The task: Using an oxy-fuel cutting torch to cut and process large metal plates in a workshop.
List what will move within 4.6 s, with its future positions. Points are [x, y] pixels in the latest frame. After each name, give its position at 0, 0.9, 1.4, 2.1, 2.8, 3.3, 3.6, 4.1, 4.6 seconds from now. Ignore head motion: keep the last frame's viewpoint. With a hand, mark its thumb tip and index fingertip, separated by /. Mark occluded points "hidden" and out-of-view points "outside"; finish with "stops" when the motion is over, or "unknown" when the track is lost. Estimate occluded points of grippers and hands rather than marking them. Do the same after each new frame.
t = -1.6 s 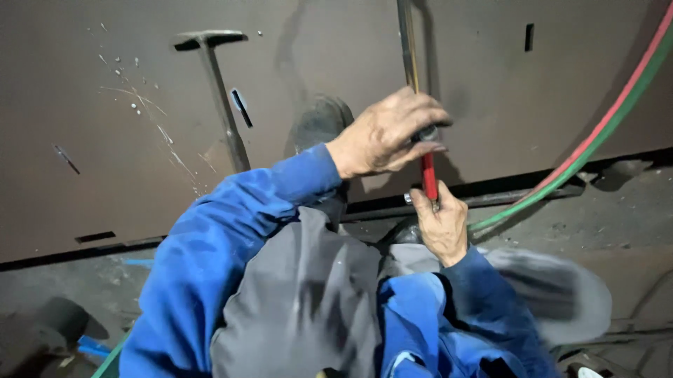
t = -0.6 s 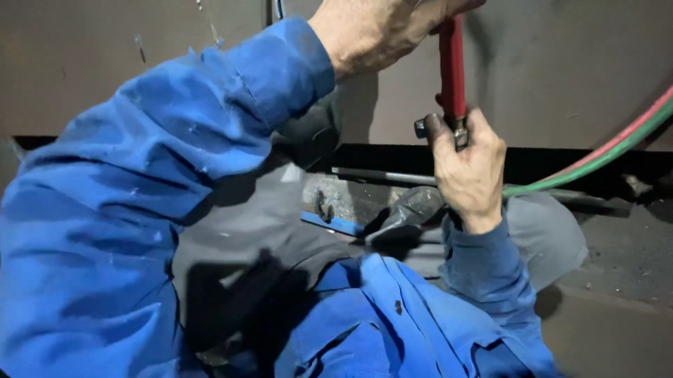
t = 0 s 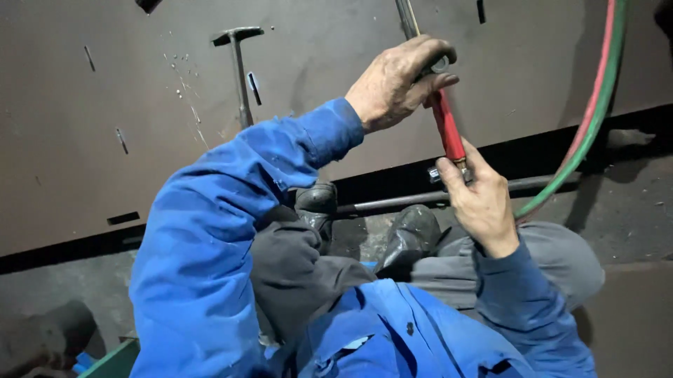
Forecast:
red-handled cutting torch: [435, 89] [421, 79] [422, 74] [424, 74] [434, 70] stops
left hand: [450, 83]/[448, 52] [427, 69]/[423, 37] [429, 65]/[426, 29] [435, 63]/[433, 30] [409, 105]/[405, 94] [418, 149]/[418, 137] [421, 150]/[416, 144] [414, 100]/[423, 101] [416, 79]/[437, 83]
right hand: [441, 161]/[456, 135] [432, 138]/[438, 127] [436, 134]/[438, 126] [438, 134]/[439, 128] [439, 130]/[440, 125] [441, 131]/[440, 129] [440, 130]/[438, 129] [445, 129]/[442, 125] [442, 127]/[436, 125]

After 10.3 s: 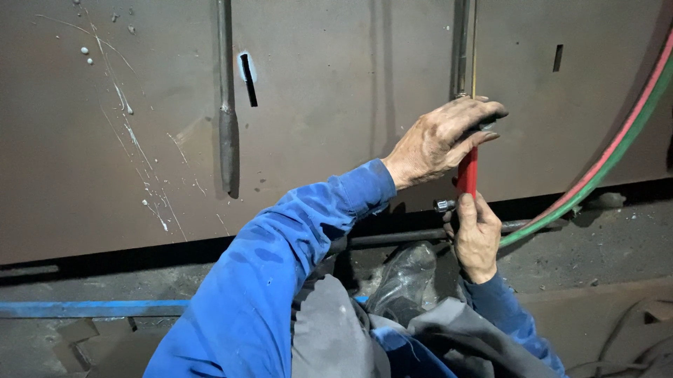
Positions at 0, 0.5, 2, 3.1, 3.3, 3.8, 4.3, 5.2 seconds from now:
left hand: [490, 140]/[500, 108] [488, 141]/[499, 108] [453, 147]/[458, 137] [455, 130]/[452, 110] [490, 131]/[480, 69] [495, 137]/[505, 97] [493, 135]/[500, 104] [494, 136]/[499, 105]

